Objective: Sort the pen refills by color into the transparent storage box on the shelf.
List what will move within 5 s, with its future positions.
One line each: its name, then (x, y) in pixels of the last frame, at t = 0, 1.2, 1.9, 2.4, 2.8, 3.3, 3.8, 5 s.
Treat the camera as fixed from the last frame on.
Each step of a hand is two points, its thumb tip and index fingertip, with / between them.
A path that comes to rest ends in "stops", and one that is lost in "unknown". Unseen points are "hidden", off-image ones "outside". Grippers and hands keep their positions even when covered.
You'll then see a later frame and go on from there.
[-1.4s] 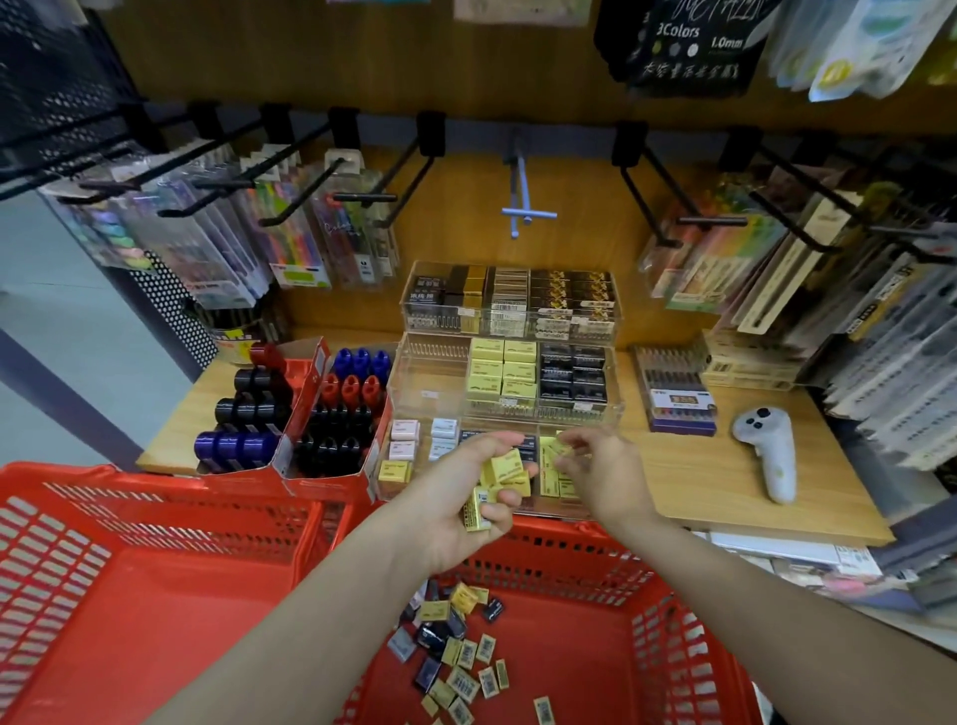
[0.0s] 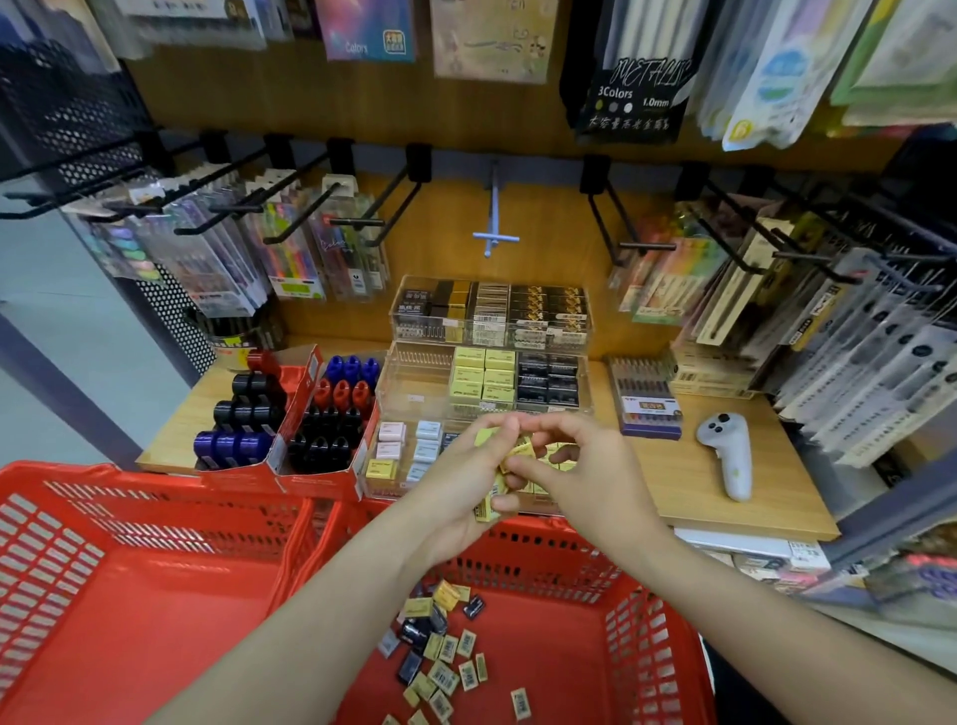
handful of small yellow boxes: (496, 475) (463, 438) (495, 467) (475, 470) (467, 473) (465, 482) (456, 513) hidden
small yellow box: (523, 447) (538, 468) hidden hidden hidden hidden hidden hidden
small yellow box: hidden hidden (555, 417) (564, 451) (558, 452) (556, 439) (564, 438) (580, 445)
small yellow box: hidden hidden hidden hidden (492, 440) (492, 443) (493, 451) (527, 443)
left hand: (521, 420)/(539, 422) (498, 460)/(495, 417) (525, 428)/(529, 427) (481, 442)/(493, 454) (502, 447)/(495, 445) (501, 447)/(496, 448) (508, 457)/(502, 454) (540, 444)/(523, 422)
right hand: (508, 456)/(516, 427) (527, 464)/(536, 457) (555, 422)/(556, 421) (568, 462)/(564, 449) (550, 468)/(556, 432) (564, 433)/(554, 442) (562, 447)/(578, 438) (584, 437)/(582, 436)

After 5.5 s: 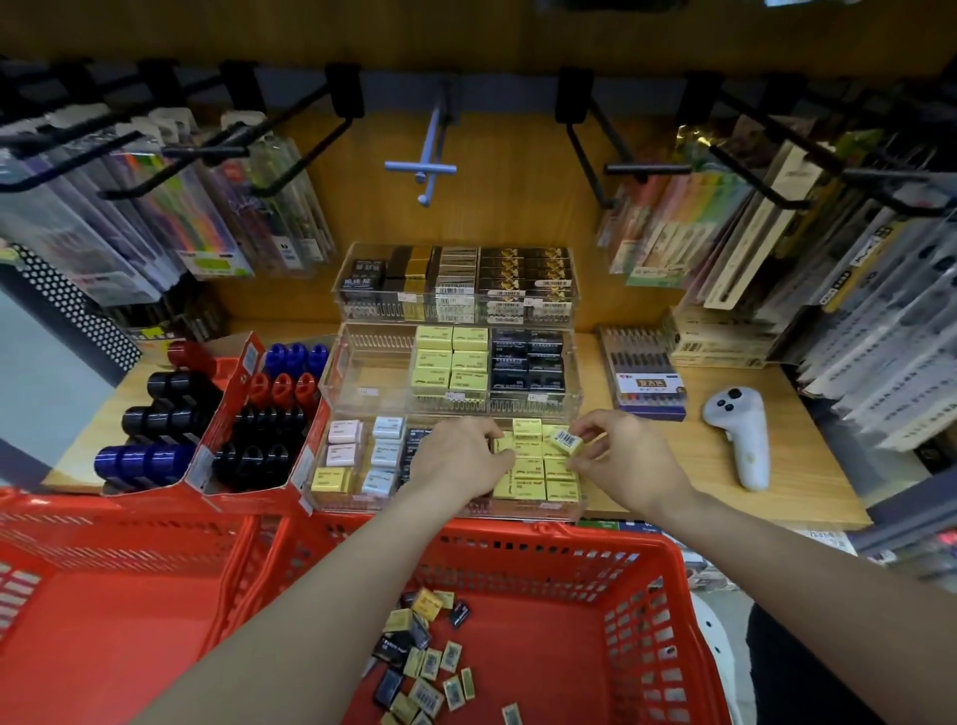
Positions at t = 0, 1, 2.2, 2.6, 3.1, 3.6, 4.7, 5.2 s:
small yellow box: hidden hidden (485, 475) (500, 450) (492, 415) (474, 423) (500, 454) (493, 460)
small yellow box: hidden hidden (534, 497) (565, 451) (582, 441) (563, 457) (586, 443) (563, 446)
left hand: (517, 441)/(503, 425) (507, 448)/(505, 432) (490, 518)/(515, 412) (480, 462)/(487, 430) (488, 429)/(492, 407) (470, 436)/(470, 414) (505, 462)/(493, 442) (496, 470)/(494, 450)
right hand: (569, 461)/(568, 433) (556, 435)/(565, 425) (480, 498)/(476, 474) (545, 453)/(537, 456) (578, 442)/(591, 432) (537, 462)/(538, 438) (574, 447)/(573, 425) (557, 449)/(574, 427)

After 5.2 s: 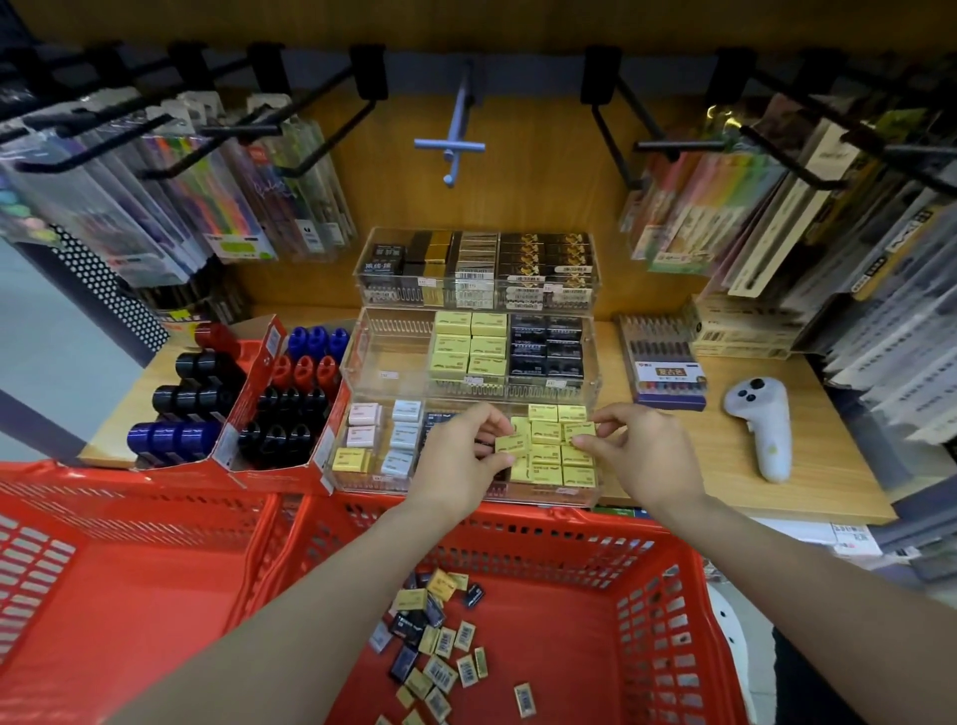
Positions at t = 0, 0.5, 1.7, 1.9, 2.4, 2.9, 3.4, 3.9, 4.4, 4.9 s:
small yellow box: (510, 444) (548, 446) (546, 446) (546, 446) hidden hidden hidden hidden hidden hidden
handful of small yellow and black boxes: hidden hidden hidden hidden hidden hidden hidden (525, 672) (489, 618) outside
left hand: (513, 454)/(511, 434) (557, 455)/(556, 438) (550, 455)/(535, 409) (541, 453)/(533, 431) (437, 708)/(443, 711) (455, 668)/(466, 670) (433, 668)/(443, 661) (437, 676)/(448, 673) (464, 581)/(498, 602) (422, 608)/(434, 648)
right hand: (574, 435)/(591, 413) (569, 444)/(580, 421) (559, 462)/(575, 424) (586, 452)/(589, 441) outside (542, 705)/(544, 686) outside/(519, 679) (516, 693)/(512, 648) (477, 658)/(477, 604) (430, 646)/(453, 593)

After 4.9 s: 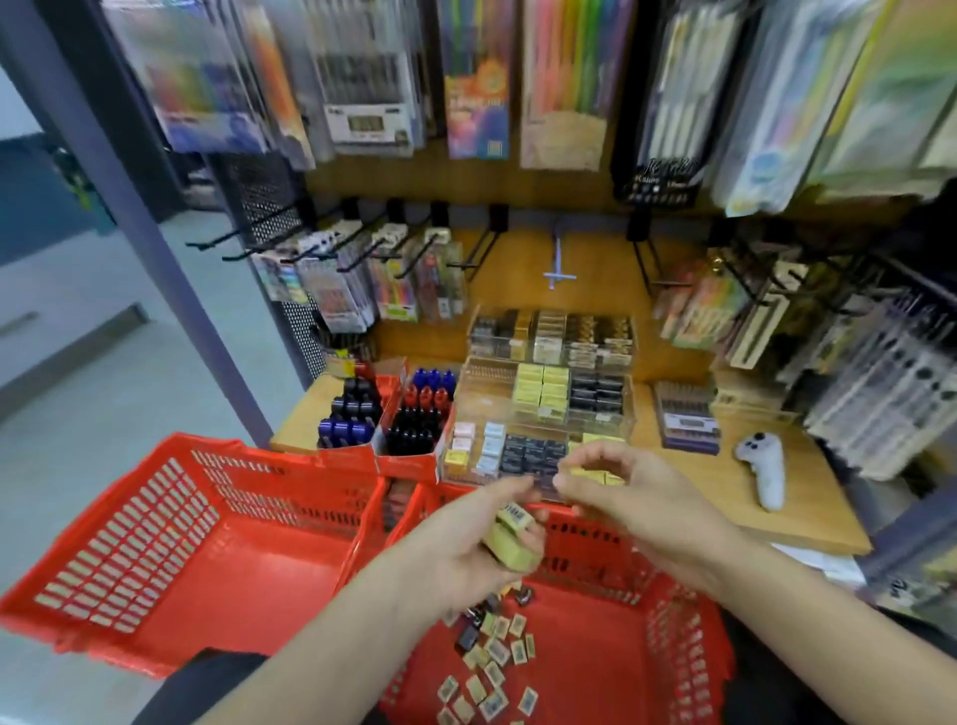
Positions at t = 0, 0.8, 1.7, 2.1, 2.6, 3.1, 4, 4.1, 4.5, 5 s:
handful of small yellow and black boxes: (513, 538) (548, 473) (567, 461) (556, 481) (521, 453) hidden hidden hidden hidden hidden
small yellow box: hidden hidden (575, 464) (583, 455) (550, 430) (544, 383) hidden hidden hidden hidden
small yellow box: hidden hidden hidden hidden hidden (527, 431) (596, 431) (629, 441) (616, 465) (594, 471)
small black box: hidden hidden hidden hidden hidden (505, 435) (541, 463) (541, 470) (548, 461) (552, 468)
left hand: (536, 483)/(540, 503) (580, 431)/(577, 443) (580, 443)/(574, 443) (580, 449)/(581, 458) (538, 430)/(540, 434) (528, 434)/(525, 424) (563, 441)/(567, 443) (558, 457)/(561, 452) (564, 470)/(567, 458) (554, 472)/(558, 457)
right hand: (547, 480)/(555, 467) (619, 445)/(617, 426) (589, 450)/(586, 435) (587, 448)/(585, 453) (550, 443)/(548, 419) (539, 380)/(545, 368) (593, 443)/(596, 427) (625, 440)/(631, 440) (618, 464)/(619, 459) (603, 469)/(606, 468)

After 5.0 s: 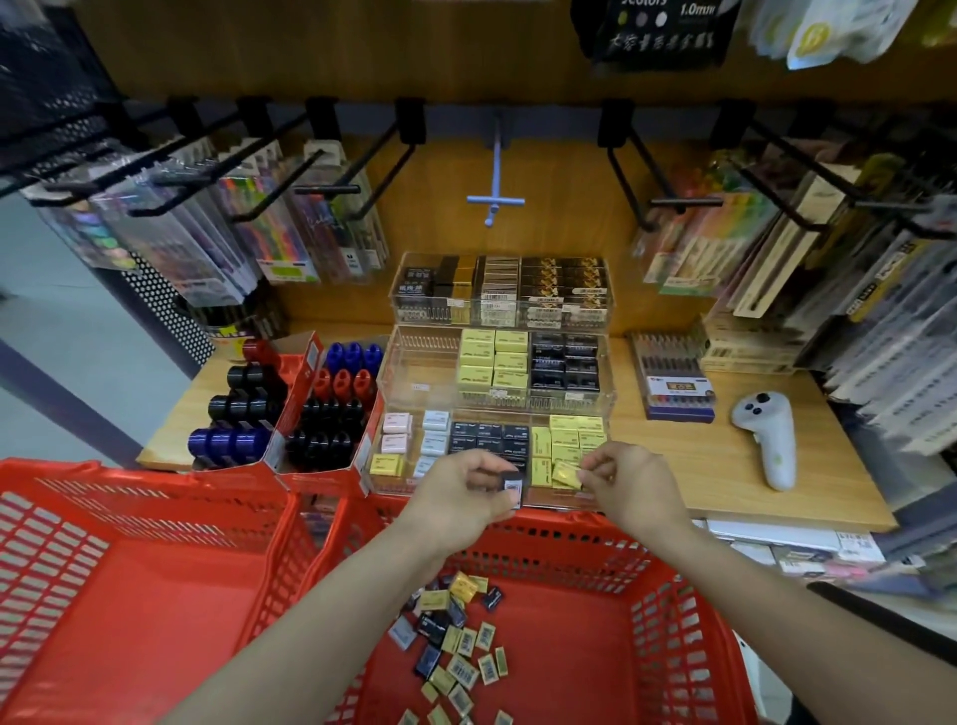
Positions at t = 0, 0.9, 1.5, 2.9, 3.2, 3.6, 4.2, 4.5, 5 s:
small black box: (511, 489) (554, 469) (504, 449) hidden hidden hidden hidden hidden hidden
left hand: (514, 494)/(518, 472) (549, 473)/(557, 459) (487, 462)/(488, 419) (453, 598)/(453, 594) outside/(437, 695) outside/(437, 678) (431, 703)/(437, 639) (433, 690)/(440, 667) (463, 663)/(465, 653)
right hand: (578, 469)/(583, 470) (574, 455)/(569, 453) (502, 465)/(507, 440) (508, 576)/(499, 567) outside/(584, 720) outside (481, 662)/(535, 607) (458, 708)/(498, 609) (504, 682)/(503, 640)

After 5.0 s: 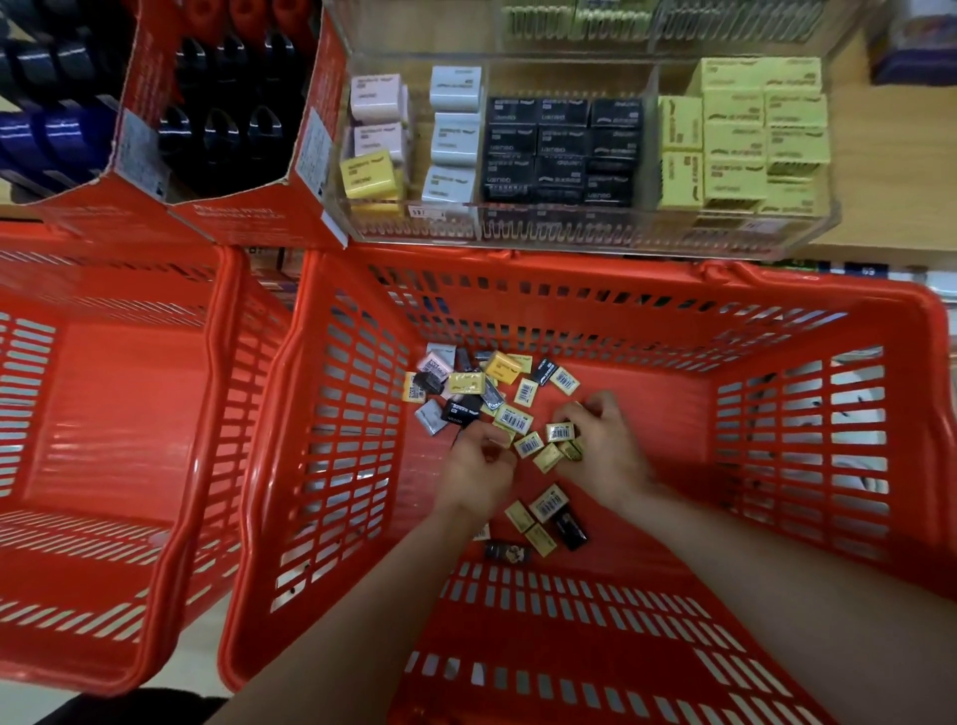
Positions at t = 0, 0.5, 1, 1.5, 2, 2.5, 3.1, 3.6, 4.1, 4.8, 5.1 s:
handful of small yellow boxes: (558, 444) (556, 408) (725, 460) (888, 184) (728, 248) (771, 218) (751, 174) hidden hidden hidden hidden
small yellow box: hidden hidden (894, 279) outside (894, 171) (802, 187) hidden hidden hidden hidden hidden
small yellow box: hidden hidden hidden hidden hidden hidden (855, 197) (827, 72) (754, 52) (766, 29) (766, 29)
small yellow box: hidden hidden hidden hidden hidden hidden hidden hidden hidden (783, 77) (904, 77)
small yellow box: hidden hidden hidden hidden hidden hidden hidden hidden hidden (724, 120) (701, 78)
left hand: (507, 450)/(509, 440) (534, 365)/(592, 389) (872, 327)/(905, 341) outside (789, 151)/(822, 169) (868, 209)/(770, 192) (839, 257)/outside (727, 134)/(694, 68) (741, 176)/(688, 62) (808, 168)/outside (711, 109)/(718, 20)
right hand: (554, 466)/(552, 424) (556, 450)/(547, 370) (869, 346)/(809, 195) outside (915, 185)/(921, 132) (821, 195)/(835, 152) (882, 145)/(817, 106) (819, 78)/(856, 65) (730, 79)/(786, 30) (778, 90)/(783, 87) outside/(948, 26)

